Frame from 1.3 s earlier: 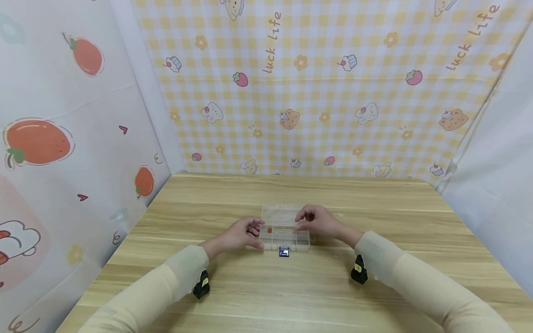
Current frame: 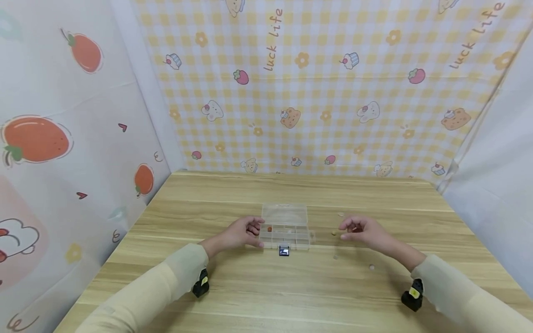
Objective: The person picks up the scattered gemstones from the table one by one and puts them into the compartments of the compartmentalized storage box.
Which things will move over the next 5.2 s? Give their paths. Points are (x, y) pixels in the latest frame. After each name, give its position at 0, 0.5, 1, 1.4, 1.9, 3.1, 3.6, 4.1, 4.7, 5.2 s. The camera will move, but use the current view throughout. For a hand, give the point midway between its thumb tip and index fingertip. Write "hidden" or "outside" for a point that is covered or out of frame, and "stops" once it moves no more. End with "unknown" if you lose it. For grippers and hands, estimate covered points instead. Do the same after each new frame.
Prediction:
pale lilac gemstone: (371, 266) (371, 266) (371, 266) (371, 266) (371, 266) (372, 267) (372, 267) (372, 260) (358, 249) (336, 234)
right hand: (340, 235) (361, 249) (369, 260) (368, 265) (370, 268) (371, 272) (370, 271) (370, 264) (355, 252) (333, 237)

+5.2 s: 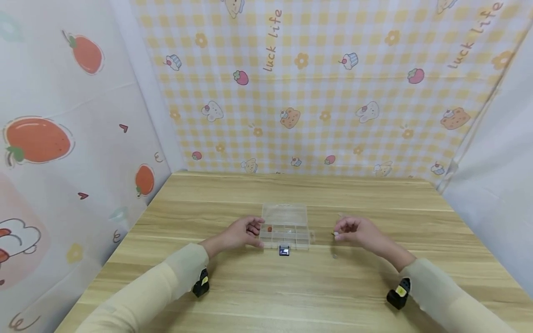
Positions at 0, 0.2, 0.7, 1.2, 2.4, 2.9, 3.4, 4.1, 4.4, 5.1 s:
pale lilac gemstone: (336, 234) (328, 229) (316, 224) (307, 226) (303, 229) stops
right hand: (333, 237) (326, 232) (313, 227) (304, 229) (299, 230) (299, 230) (299, 231) (315, 214) (328, 209) (345, 217)

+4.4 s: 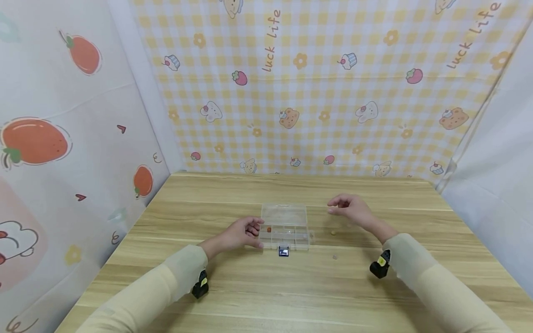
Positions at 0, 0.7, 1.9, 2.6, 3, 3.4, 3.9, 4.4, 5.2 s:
small clear gemstone: (348, 226) (348, 226) (348, 226) (348, 226) (348, 226) (348, 226) (346, 224) (337, 222) (312, 223)
right hand: (327, 209) (345, 217) (347, 226) (346, 227) (345, 228) (346, 227) (345, 224) (334, 221) (308, 225)

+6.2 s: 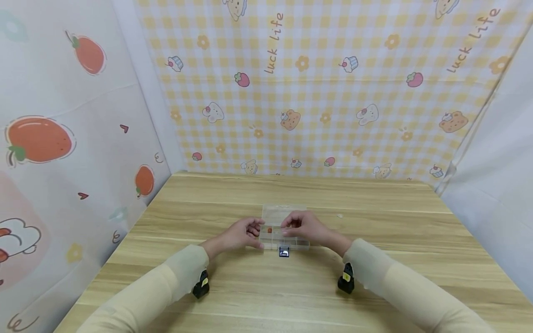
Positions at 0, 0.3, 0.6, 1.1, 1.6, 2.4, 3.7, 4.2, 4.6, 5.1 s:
small clear gemstone: (282, 230) (275, 231) (269, 235) (264, 237) (264, 238) (265, 240) hidden hidden hidden hidden
right hand: (280, 232) (273, 234) (265, 236) (261, 238) (260, 239) (261, 240) (304, 221) (320, 215) (330, 210) (337, 211)

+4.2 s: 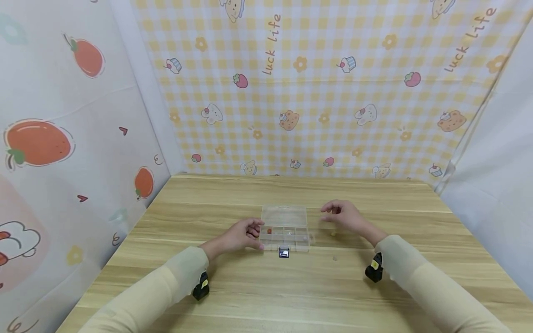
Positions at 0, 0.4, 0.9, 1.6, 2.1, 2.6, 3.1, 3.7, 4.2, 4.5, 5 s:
right hand: (320, 215) (330, 210) (336, 211) (339, 214) (338, 215) (337, 215) (338, 216) (338, 216) (338, 215) (338, 213) (332, 210)

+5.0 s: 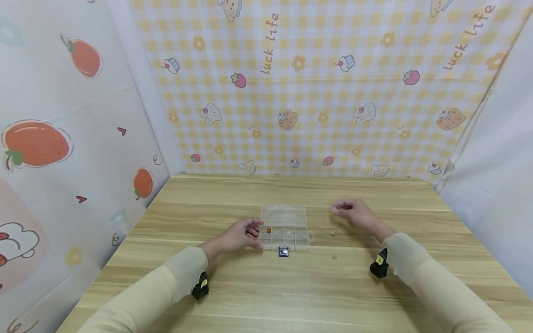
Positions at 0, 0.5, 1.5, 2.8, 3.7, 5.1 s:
pale pink gemstone: (335, 209) (327, 212) (304, 218) (279, 228) (275, 234) (275, 236)
right hand: (331, 210) (323, 211) (301, 220) (275, 231) (273, 236) (271, 239)

